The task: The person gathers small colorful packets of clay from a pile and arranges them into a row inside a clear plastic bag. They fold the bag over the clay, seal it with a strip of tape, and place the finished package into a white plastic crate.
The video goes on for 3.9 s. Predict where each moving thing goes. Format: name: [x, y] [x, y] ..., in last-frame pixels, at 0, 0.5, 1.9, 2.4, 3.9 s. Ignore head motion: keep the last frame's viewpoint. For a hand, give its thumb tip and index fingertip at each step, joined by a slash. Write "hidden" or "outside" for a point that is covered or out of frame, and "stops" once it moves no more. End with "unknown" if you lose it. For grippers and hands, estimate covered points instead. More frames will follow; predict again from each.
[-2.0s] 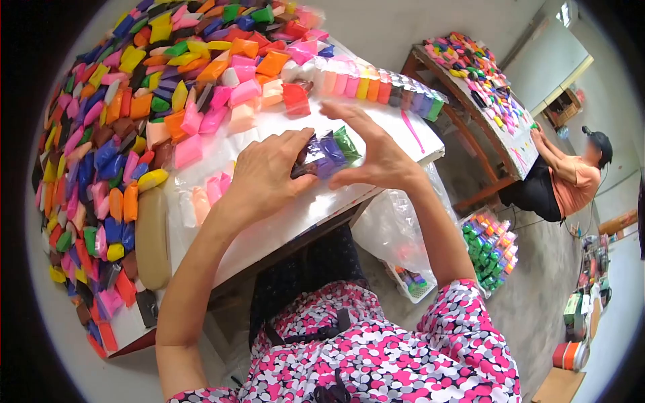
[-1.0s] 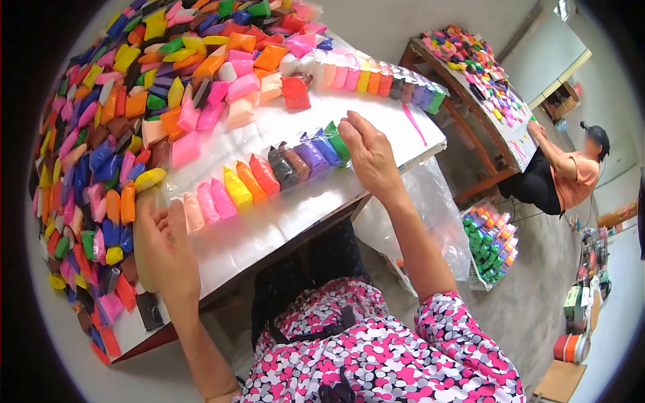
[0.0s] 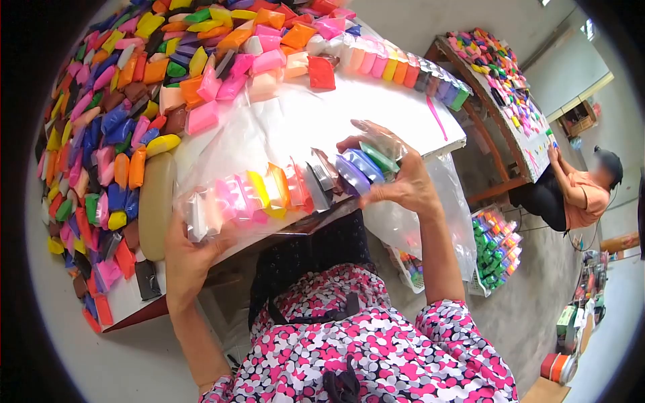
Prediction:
clear plastic bag of colorful clay packets: [289, 186] [285, 171] [285, 161] [287, 163] [295, 159]
left hand: [233, 238]/[205, 190] [221, 221]/[201, 178] [323, 173]/[307, 127] [316, 152]/[326, 110] [323, 162]/[335, 97]
right hand: [353, 199]/[354, 128] [362, 193]/[345, 120] [386, 159]/[377, 103] [367, 154]/[347, 135] [346, 130]/[348, 122]

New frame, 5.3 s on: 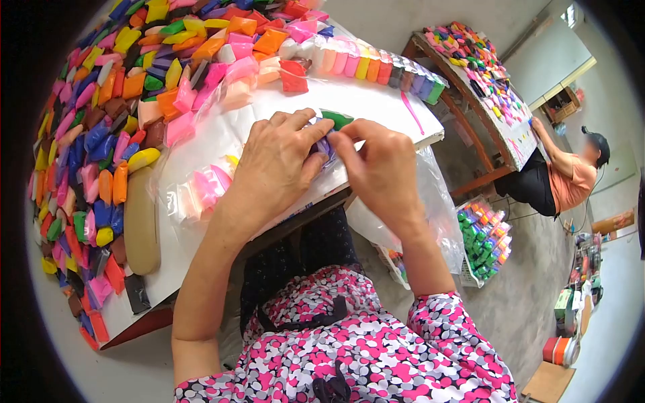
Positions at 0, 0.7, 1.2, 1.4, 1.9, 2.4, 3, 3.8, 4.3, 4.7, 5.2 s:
clear plastic bag of colorful clay packets: [267, 163] [265, 165] [260, 165] [261, 164] [259, 169] [259, 169] [259, 168] [244, 148] [245, 143] [248, 141] [249, 148]
left hand: [315, 153]/[324, 120] [316, 151]/[322, 119] [310, 151]/[311, 108] [251, 182]/[250, 122] [210, 255]/[112, 206] [198, 230]/[153, 186] [191, 237]/[190, 216] [166, 175]/[157, 171] [251, 162]/[241, 114] [255, 166]/[245, 122] [253, 171]/[238, 126]
right hand: [341, 138]/[347, 135] [346, 134]/[355, 138] [343, 135]/[354, 139] [337, 136]/[358, 139] [353, 173]/[358, 78] [338, 163]/[338, 103] [351, 151]/[348, 131] [316, 107]/[330, 104] [311, 103]/[321, 69] [264, 136]/[263, 112] [281, 173]/[268, 121]

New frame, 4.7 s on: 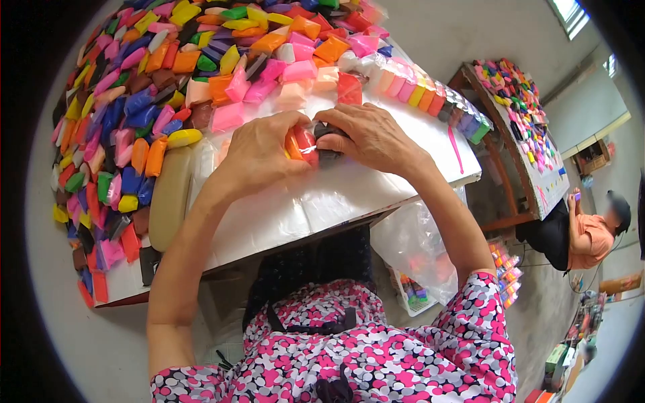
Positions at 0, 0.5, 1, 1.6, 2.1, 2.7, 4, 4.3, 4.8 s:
clear plastic bag of colorful clay packets: [301, 144] [302, 152] [303, 153] [301, 156] [303, 155] [301, 155] [298, 160] [296, 158] [292, 159]
left hand: [305, 170]/[301, 126] [302, 174]/[295, 128] [309, 182]/[302, 134] [274, 193]/[270, 130] [283, 182]/[277, 119] [283, 179]/[275, 108] [334, 172]/[353, 117] [330, 176]/[345, 130] [327, 169]/[330, 136]
right hand: [319, 144]/[320, 120] [328, 183]/[324, 130] [320, 184]/[316, 129] [325, 182]/[317, 131] [323, 178]/[317, 130] [327, 183]/[320, 135] [330, 103]/[320, 62] [308, 98]/[306, 90] [324, 114]/[326, 107]

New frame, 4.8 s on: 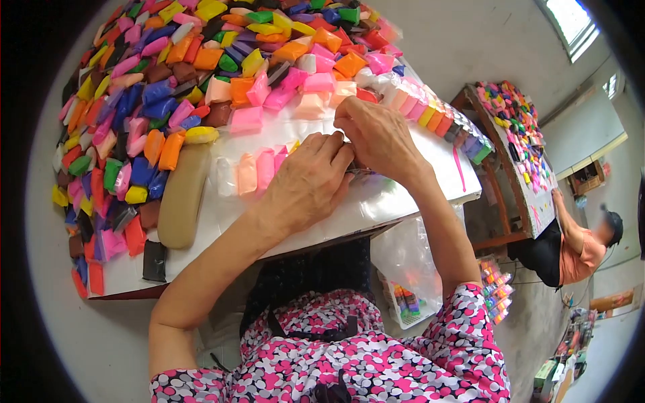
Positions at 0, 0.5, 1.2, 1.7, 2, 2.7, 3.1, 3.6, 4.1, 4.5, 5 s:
left hand: [343, 179]/[350, 148] [289, 179]/[294, 86] [278, 180]/[275, 134] [275, 182]/[267, 155] [273, 182]/[263, 167] [331, 192]/[351, 143] [330, 194]/[361, 146] [329, 185]/[357, 141] [327, 183]/[355, 153] [287, 190]/[303, 144] [197, 169]/[195, 160]
right hand: [344, 126]/[347, 120] [343, 131]/[347, 127] [339, 141]/[341, 130] [349, 154]/[351, 147] [354, 171]/[355, 164] [421, 161]/[411, 139] [404, 161]/[400, 141] [399, 177]/[395, 158] [400, 164]/[403, 134] [346, 194]/[346, 130] [379, 183]/[378, 134]

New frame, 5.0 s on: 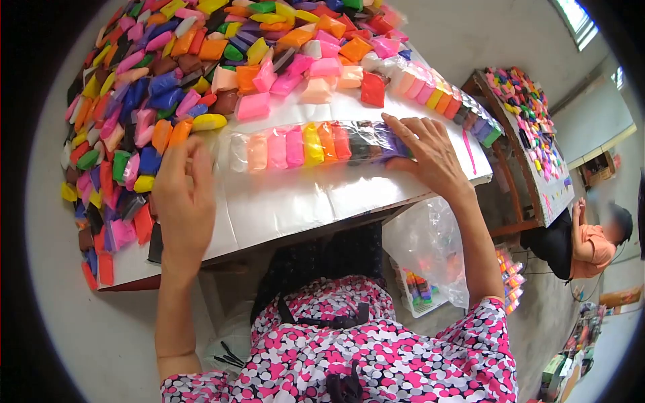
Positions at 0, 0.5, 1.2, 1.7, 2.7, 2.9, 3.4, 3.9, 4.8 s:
clear plastic bag of colorful clay packets: [329, 144] [331, 143] [352, 144] [353, 152] [358, 161] [359, 162] [364, 163] [365, 163] [356, 155]
left hand: [204, 153]/[203, 146] [232, 131]/[222, 144] [271, 132]/[258, 146] [255, 184]/[244, 161] [319, 188]/[315, 155] [326, 187]/[323, 152] [329, 193]/[325, 151] [338, 185]/[334, 128] [322, 186]/[316, 126]
right hand: [390, 165]/[386, 115] [361, 172]/[359, 111] [389, 172]/[397, 116] [412, 187]/[428, 139] [357, 183]/[352, 143] [360, 187]/[353, 145] [369, 187]/[364, 151] [420, 183]/[419, 122] [383, 135]/[385, 86]

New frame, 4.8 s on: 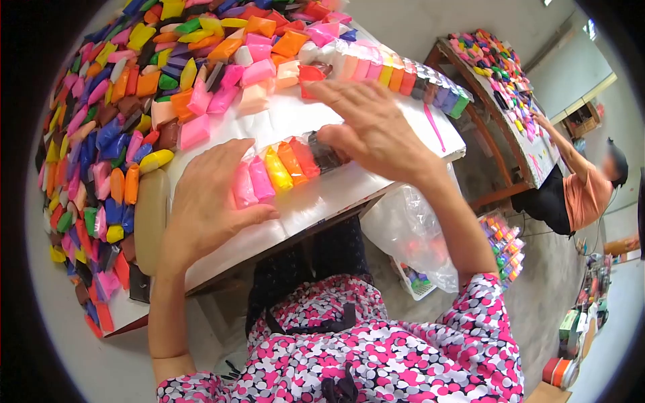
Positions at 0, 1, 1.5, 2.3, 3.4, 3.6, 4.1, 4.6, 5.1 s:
clear plastic bag of colorful clay packets: [296, 163] [287, 159] [289, 176] [298, 190] [287, 200] [284, 198] [289, 200] [301, 210] [343, 211]
left hand: [268, 204]/[247, 143] [248, 201]/[229, 161] [226, 231]/[211, 196] [228, 250]/[215, 195] [243, 126]/[286, 125] [214, 131]/[268, 114] [222, 134]/[255, 113] [225, 110]/[273, 97] [280, 246]/[275, 201]
right hand: [314, 137]/[311, 80] [320, 177]/[310, 124] [354, 193]/[361, 143] [366, 194]/[363, 139] [315, 137]/[328, 115] [290, 147]/[303, 125] [289, 129]/[285, 107] [304, 126]/[313, 91] [386, 103]/[409, 92]

